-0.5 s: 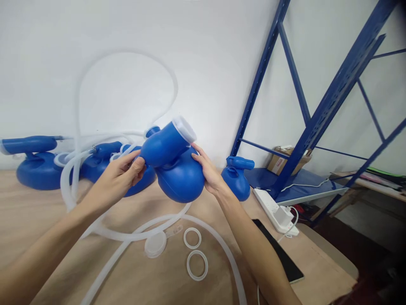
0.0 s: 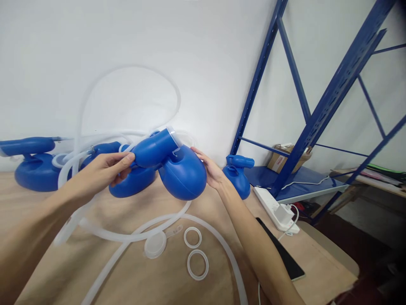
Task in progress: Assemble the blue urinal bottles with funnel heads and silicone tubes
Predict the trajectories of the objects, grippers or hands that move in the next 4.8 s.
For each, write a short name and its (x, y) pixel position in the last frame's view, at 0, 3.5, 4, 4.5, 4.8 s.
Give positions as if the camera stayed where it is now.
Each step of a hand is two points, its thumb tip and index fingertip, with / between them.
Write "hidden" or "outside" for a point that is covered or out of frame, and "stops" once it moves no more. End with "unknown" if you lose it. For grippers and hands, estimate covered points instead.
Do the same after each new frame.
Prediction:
blue urinal bottle with capped funnel head: (178, 168) (208, 188) stops
blue urinal bottle with handle: (237, 182) (236, 184) (247, 169) (209, 165) (173, 181)
blue funnel head: (240, 161) (240, 162) (268, 152) (234, 132) (186, 147)
small white silicone ring: (193, 237) (193, 237) (183, 235) (175, 233) (182, 250)
translucent cap with strap: (157, 244) (157, 244) (157, 244) (162, 248) (168, 256)
translucent coiled silicone tube: (127, 66) (187, 133) stops
left hand: (140, 155)/(125, 173) (174, 266)/(194, 250) unknown
right hand: (195, 154)/(191, 148) (230, 174)/(254, 162) (256, 162)/(277, 154) (224, 153)/(229, 133) (188, 169)/(191, 138)

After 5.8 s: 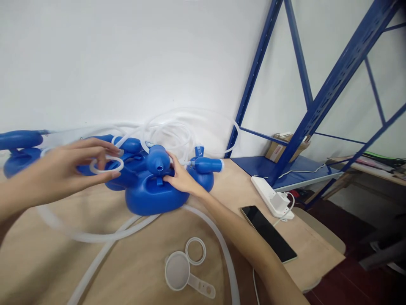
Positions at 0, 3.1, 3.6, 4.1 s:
blue urinal bottle with handle: (155, 193) (164, 189) (159, 185) (164, 189)
blue funnel head: (159, 160) (176, 158) (175, 159) (172, 158)
small white silicone ring: (107, 165) (137, 165) stops
large white silicone ring: (195, 251) hidden (180, 195) (125, 171)
right hand: (162, 178)/(164, 150) (178, 175)/(179, 172) (166, 175)/(169, 168) (166, 175)/(169, 159)

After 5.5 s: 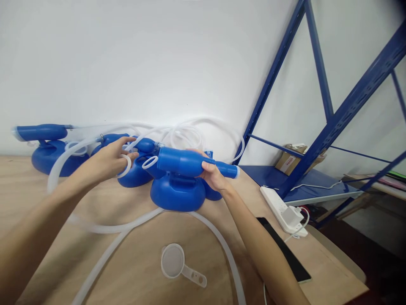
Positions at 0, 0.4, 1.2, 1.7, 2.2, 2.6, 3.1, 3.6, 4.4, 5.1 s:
blue urinal bottle with handle: (178, 192) (178, 192) (178, 192) (178, 192) (178, 192) (178, 192) (178, 192) (178, 191) (182, 192) (196, 177)
blue funnel head: (182, 163) (164, 175) (173, 163) (172, 165) (171, 168) (171, 170) (179, 179) (175, 167) (171, 155) (203, 145)
small white silicone ring: (150, 162) (150, 162) hidden hidden hidden hidden hidden hidden hidden (166, 137)
large white silicone ring: (124, 165) (134, 167) (144, 150) (142, 152) (140, 159) (138, 162) (143, 177) (147, 171) (150, 165) (200, 148)
left hand: (141, 151)/(137, 139) (155, 158)/(155, 157) (155, 144)/(156, 144) (162, 161)/(161, 136) (163, 164)/(160, 149) (168, 170)/(161, 151) (176, 198)/(170, 147) unknown
right hand: (199, 160)/(184, 151) (175, 182)/(167, 160) (183, 171)/(178, 148) (183, 178)/(178, 150) (185, 185)/(176, 153) (185, 187)/(175, 155) (203, 177)/(174, 158) (183, 181)/(182, 160) (175, 173)/(186, 164) (203, 160)/(214, 141)

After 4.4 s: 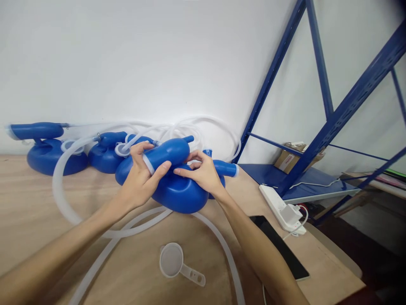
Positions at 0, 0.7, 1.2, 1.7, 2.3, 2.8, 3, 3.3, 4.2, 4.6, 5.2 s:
blue urinal bottle with handle: (180, 191) (194, 176) (220, 166) (198, 191) (179, 214) (183, 211) (183, 222) (174, 186) (150, 192) stops
blue funnel head: (169, 154) (202, 143) (242, 131) (190, 152) (176, 165) (175, 163) (156, 167) (123, 134) (151, 162) (154, 168) (156, 168)
small white silicone ring: hidden (164, 135) (194, 117) (149, 152) (135, 176) (122, 199) (117, 209) (124, 154) hidden hidden hidden
large white silicone ring: (148, 164) (198, 147) (241, 133) (185, 161) hidden hidden hidden hidden hidden hidden hidden
translucent cap with strap: (173, 260) (173, 260) (182, 265) (172, 222) (166, 164) (162, 158) (139, 151) (87, 128) (123, 153) (118, 158) (118, 160)
left hand: (167, 163)/(154, 148) (183, 229)/(194, 204) (167, 276)/(185, 264) (167, 229)/(171, 211) (172, 175)/(181, 154) (167, 165)/(165, 140) (149, 152)/(151, 139) (107, 117)/(101, 118) (140, 139)/(142, 145) (142, 155)/(144, 141) (140, 165)/(149, 144)
right hand: (174, 173)/(185, 163) (202, 159)/(213, 139) (234, 148)/(245, 126) (196, 170)/(200, 133) (176, 183)/(176, 151) (177, 187)/(175, 155) (175, 196)/(165, 165) (172, 172)/(169, 154) (153, 177)/(155, 147) (141, 185)/(143, 146) (152, 184)/(146, 154)

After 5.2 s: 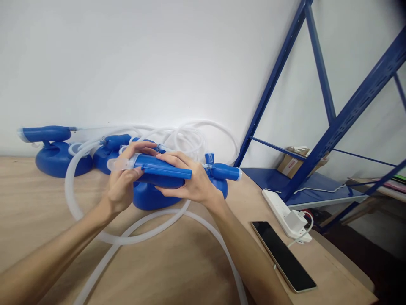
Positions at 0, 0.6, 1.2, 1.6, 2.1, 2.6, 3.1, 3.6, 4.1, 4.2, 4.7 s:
blue funnel head: (162, 171) (164, 173) (167, 176) (165, 178) (169, 177) (167, 179) (165, 180) (165, 181) (165, 182) (165, 185) (178, 234)
translucent cap with strap: (127, 163) (143, 161) (147, 163) (146, 165) (147, 166) (149, 174) (147, 173) (147, 176) (148, 173) (146, 171) (170, 212)
left hand: (147, 167)/(155, 147) (156, 153)/(160, 159) (160, 153)/(163, 161) (161, 156)/(161, 165) (162, 158)/(164, 162) (161, 165)/(165, 167) (161, 163)/(164, 166) (160, 166)/(165, 170) (164, 164)/(165, 168) (170, 167)/(164, 168) (193, 205)/(183, 213)
right hand: (157, 187)/(153, 157) (159, 190)/(170, 134) (167, 170)/(156, 148) (167, 174)/(156, 164) (171, 170)/(158, 169) (169, 178)/(164, 177) (171, 180)/(167, 181) (172, 180)/(168, 182) (175, 186)/(172, 178) (181, 179)/(177, 166) (199, 216)/(189, 204)

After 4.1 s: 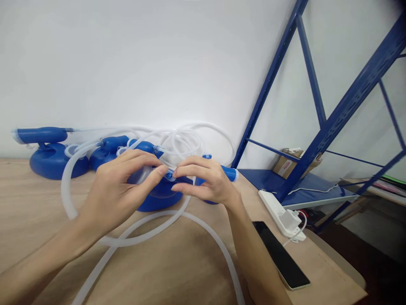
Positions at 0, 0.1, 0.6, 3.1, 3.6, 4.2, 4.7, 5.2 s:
blue funnel head: (164, 182) (163, 185) (175, 235) (195, 234) stops
small white silicone ring: hidden hidden (119, 175) (119, 175) (119, 175) (119, 175) (125, 181) (128, 183)
translucent cap with strap: (146, 174) (144, 172) (168, 213) hidden (174, 225) stops
translucent corrugated tube with connector cap: (178, 213) (178, 213) (178, 213) (213, 134) (55, 170) (182, 114) (193, 156) (187, 175)
left hand: (162, 165)/(163, 170) (168, 168)/(162, 169) (190, 206)/(180, 214) unknown
right hand: (172, 186)/(170, 179) (178, 179)/(175, 168) (197, 217)/(186, 205) (226, 143)/(227, 139) (158, 193)/(157, 160) (195, 210)/(148, 165) (180, 153)/(193, 148) (164, 182)/(175, 168)

